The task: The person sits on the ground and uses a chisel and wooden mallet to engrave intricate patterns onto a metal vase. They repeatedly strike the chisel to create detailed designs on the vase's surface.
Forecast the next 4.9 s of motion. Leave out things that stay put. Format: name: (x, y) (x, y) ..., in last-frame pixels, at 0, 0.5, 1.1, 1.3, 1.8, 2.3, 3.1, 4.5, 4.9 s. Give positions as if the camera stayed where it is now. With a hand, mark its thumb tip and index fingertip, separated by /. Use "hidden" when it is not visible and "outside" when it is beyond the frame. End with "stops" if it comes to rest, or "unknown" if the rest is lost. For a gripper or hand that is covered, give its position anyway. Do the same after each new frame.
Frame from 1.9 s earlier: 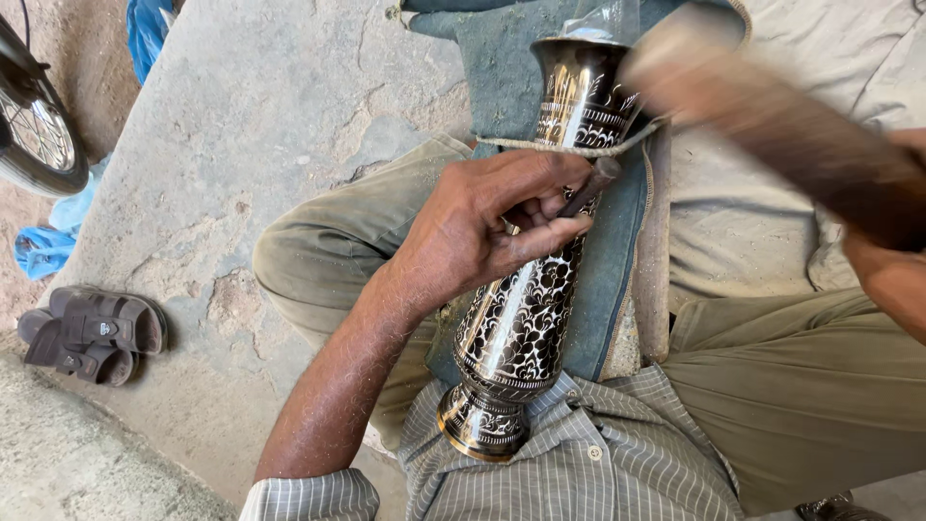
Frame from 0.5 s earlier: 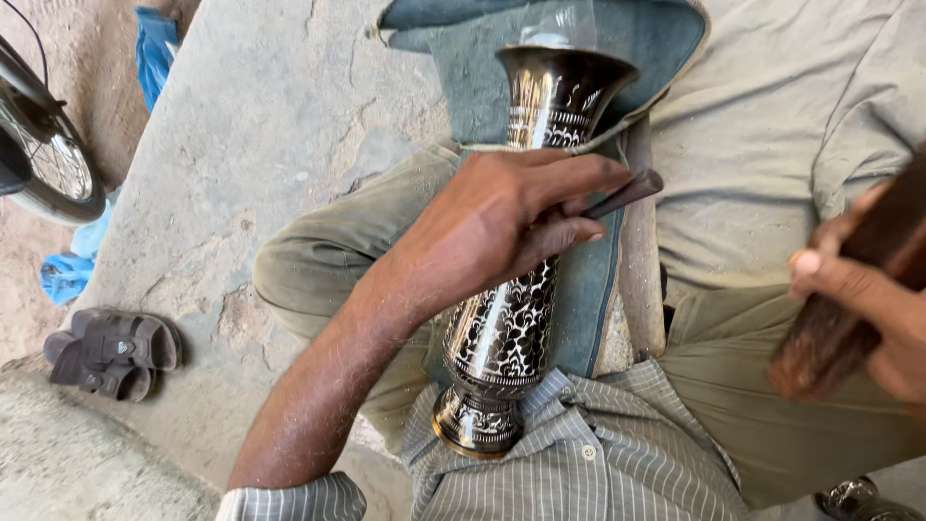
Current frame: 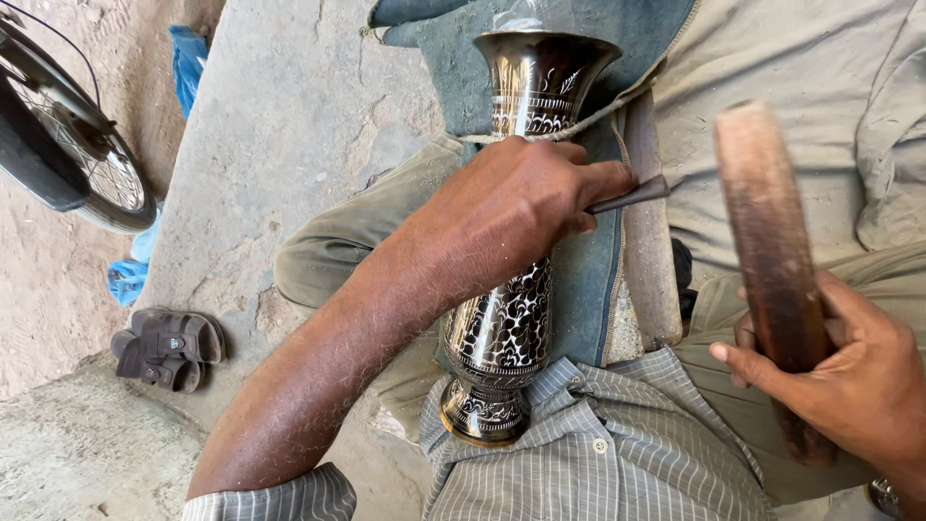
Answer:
metal chisel: (619, 200) (616, 193) (610, 186) (610, 186) (609, 186) (609, 190) (607, 197) (490, 110) (558, 160)
wooden mallet stick: (777, 275) (789, 269) (792, 264) (874, 230) (778, 260) (784, 258) (889, 330) (748, 179) (862, 290)
left hand: (592, 233)/(632, 174) (590, 227)/(633, 170) (589, 220)/(626, 155) (587, 220)/(622, 153) (587, 218)/(624, 154) (589, 224)/(629, 159) (589, 230)/(626, 165) (503, 163)/(505, 112) (557, 211)/(561, 146)
right hand: (739, 353)/(758, 306) (738, 350)/(758, 312) (756, 325)/(781, 301) (761, 304)/(791, 283) (764, 321)/(792, 298) (749, 323)/(783, 297) (777, 334)/(807, 309) (684, 240)/(715, 213) (816, 308)/(847, 236)

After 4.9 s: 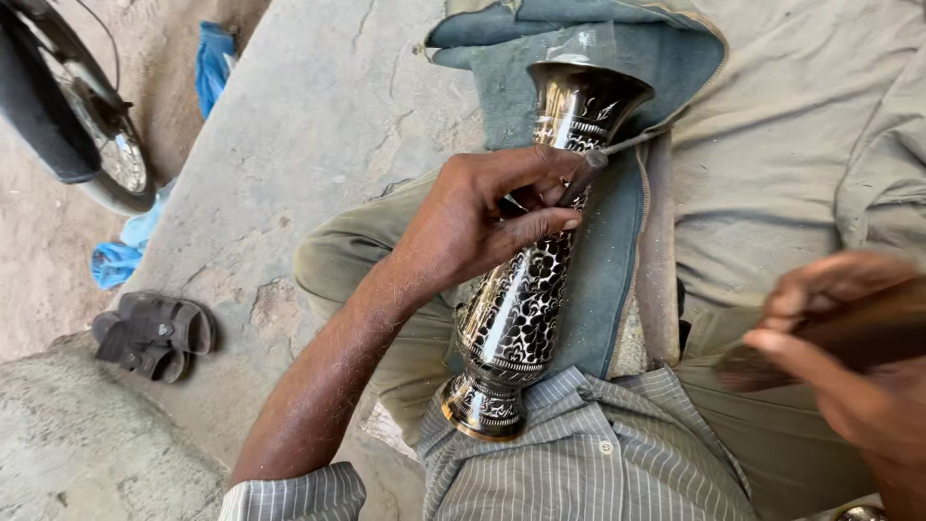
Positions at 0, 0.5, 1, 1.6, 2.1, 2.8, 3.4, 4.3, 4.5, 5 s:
metal chisel: (580, 181) (602, 192) (600, 188) (593, 184) (592, 182) (592, 180) (595, 189) (607, 235) (623, 245) (619, 246)
wooden mallet stick: (846, 336) (827, 179) (805, 171) (820, 185) (785, 184) (794, 176) (888, 270) (862, 322) (788, 297) (732, 320)
left hand: (574, 229)/(585, 168) (587, 225)/(603, 165) (587, 224)/(604, 164) (585, 219)/(600, 155) (582, 221)/(597, 155) (580, 220)/(597, 150) (581, 229)/(595, 165) (595, 269)/(605, 225) (598, 268)/(631, 227) (597, 278)/(634, 225)
right hand: (804, 350)/(834, 285) (807, 254)/(818, 211) (781, 247)/(788, 206) (807, 235)/(812, 203) (827, 234)/(837, 214) (813, 224)/(831, 209) (845, 233)/(872, 227) (789, 325)/(840, 263) (724, 382)/(741, 334) (711, 394)/(735, 352)

